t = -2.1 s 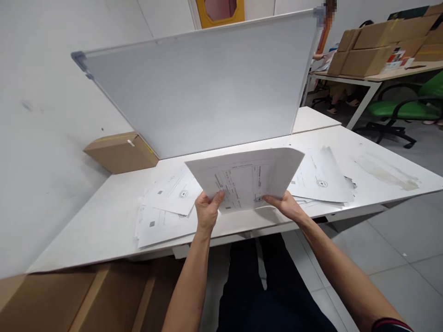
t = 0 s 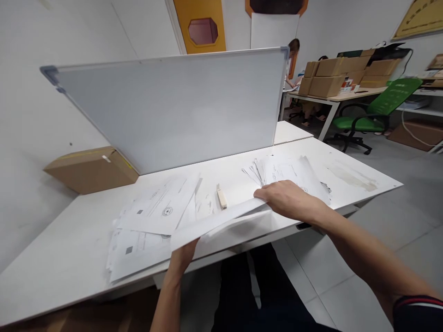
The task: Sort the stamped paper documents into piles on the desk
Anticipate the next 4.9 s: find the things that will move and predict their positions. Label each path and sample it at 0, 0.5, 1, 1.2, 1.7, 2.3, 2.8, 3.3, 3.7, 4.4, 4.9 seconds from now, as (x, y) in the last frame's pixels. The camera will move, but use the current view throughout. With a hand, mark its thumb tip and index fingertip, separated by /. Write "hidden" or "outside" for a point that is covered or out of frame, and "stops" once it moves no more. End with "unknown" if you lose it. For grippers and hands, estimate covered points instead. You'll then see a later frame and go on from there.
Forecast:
stamped white paper set: (221, 221) (230, 185) (236, 184) (259, 228) (271, 252) (269, 242) (297, 177) (295, 183) stops
stamped white paper sheet: (161, 205) (161, 205) (161, 205) (161, 205) (161, 205) (161, 205) (161, 205) (161, 205) (163, 207) (221, 218) (249, 214)
left hand: (202, 230)/(198, 226) (199, 211)/(197, 200) (218, 215)/(220, 213) (221, 225)/(224, 237) (217, 217)/(217, 209) (217, 218)/(223, 204) (218, 215)/(216, 202) (208, 230)/(209, 222) (171, 234)/(173, 231) (240, 265)/(239, 260) (189, 253)/(180, 251)
right hand: (273, 196)/(268, 205) (257, 203)/(250, 200) (265, 211)/(260, 212) (285, 237)/(283, 247) (293, 259)/(289, 268) (289, 251)/(286, 260) (314, 192)/(315, 195) (309, 181)/(319, 169) (260, 221)/(259, 213) (244, 224)/(240, 223) (268, 221)/(266, 219)

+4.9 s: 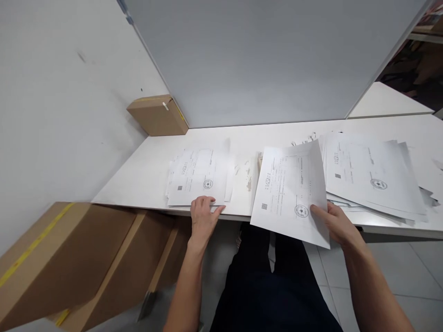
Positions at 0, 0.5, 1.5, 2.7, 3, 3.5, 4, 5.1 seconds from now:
stamped white paper sheet: (291, 192) (291, 192) (292, 193) (291, 193) (292, 193) (284, 193) (298, 194) (312, 188)
stamped white paper sheet: (199, 178) (197, 177) (199, 176) (198, 176) (197, 177) (215, 182) (219, 180) (221, 175)
left hand: (222, 205)/(215, 201) (212, 199)/(214, 200) (215, 194)/(216, 199) (220, 198)/(218, 195) (213, 194)/(214, 197) (239, 194)/(238, 201) (188, 222)/(195, 223) (196, 206)/(199, 205)
right hand: (310, 206)/(306, 202) (310, 206)/(305, 201) (310, 206)/(304, 203) (309, 206)/(305, 203) (310, 206)/(306, 201) (304, 205)/(304, 195) (315, 207)/(316, 198) (330, 199)/(342, 189)

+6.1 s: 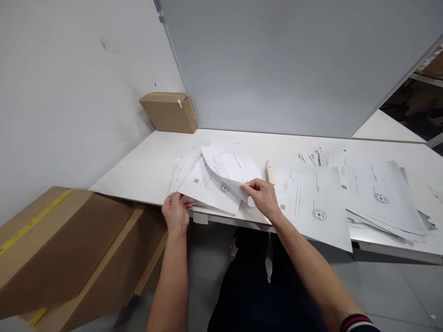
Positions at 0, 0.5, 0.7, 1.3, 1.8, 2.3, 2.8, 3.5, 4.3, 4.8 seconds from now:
stamped white paper sheet: (311, 202) (311, 202) (311, 202) (312, 205) (312, 207) (333, 190) (305, 172) (297, 163) (282, 194) (283, 197)
stamped white paper sheet: (232, 171) (231, 177) (229, 199) (293, 205) (305, 203) (324, 187) (297, 172) (290, 164) (279, 194) (280, 197)
left hand: (182, 193)/(180, 195) (174, 195)/(191, 195) (210, 208)/(209, 203) (264, 198)/(257, 192) (280, 211)/(279, 205) (276, 196)/(263, 178) (268, 170)/(262, 167) (257, 173)/(246, 160) (255, 200)/(253, 199) (256, 202)/(255, 202)
right hand: (243, 185)/(245, 191) (245, 213)/(238, 214) unknown

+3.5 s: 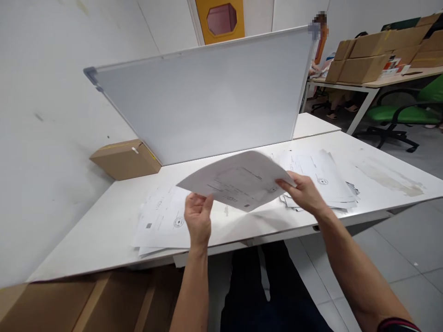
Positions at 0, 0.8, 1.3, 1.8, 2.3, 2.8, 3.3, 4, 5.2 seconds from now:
stamped white paper sheet: (237, 181) (239, 209) (240, 211) (296, 242) (289, 242) (290, 238) (315, 174) (310, 181) (310, 181)
stamped white paper sheet: (237, 181) (239, 209) (240, 211) (296, 242) (289, 242) (290, 238) (315, 174) (310, 181) (310, 181)
stamped white paper sheet: (166, 218) (166, 218) (166, 218) (166, 218) (166, 218) (166, 218) (166, 218) (167, 216) (245, 222)
left hand: (210, 198)/(200, 190) (224, 222)/(224, 221) (226, 223)/(226, 223) (223, 215)/(225, 213) (231, 209)/(233, 194) (231, 209)/(236, 196) (234, 211)/(237, 199) (181, 246)/(183, 240) (198, 238)/(194, 232)
right hand: (279, 183)/(274, 183) (282, 193)/(277, 202) (285, 196)/(278, 204) (310, 222)/(309, 232) (299, 231)/(297, 238) (300, 227)/(297, 229) (328, 175)/(330, 175) (257, 218)/(254, 211) (270, 221)/(265, 221)

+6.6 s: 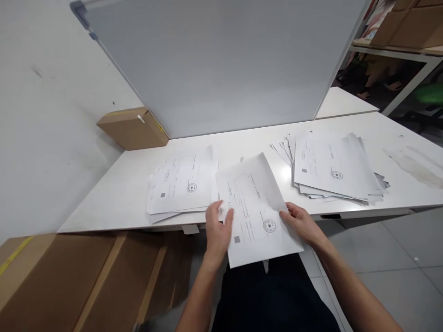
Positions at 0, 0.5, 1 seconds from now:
stamped white paper sheet: (258, 210) (246, 159) (250, 167)
stamped white paper sheet: (255, 211) (246, 161) (250, 167)
left hand: (235, 214)/(227, 202) (206, 181)/(208, 177) (210, 178)/(212, 172)
right hand: (280, 211)/(275, 209) (290, 185)/(284, 178) (281, 179)/(276, 173)

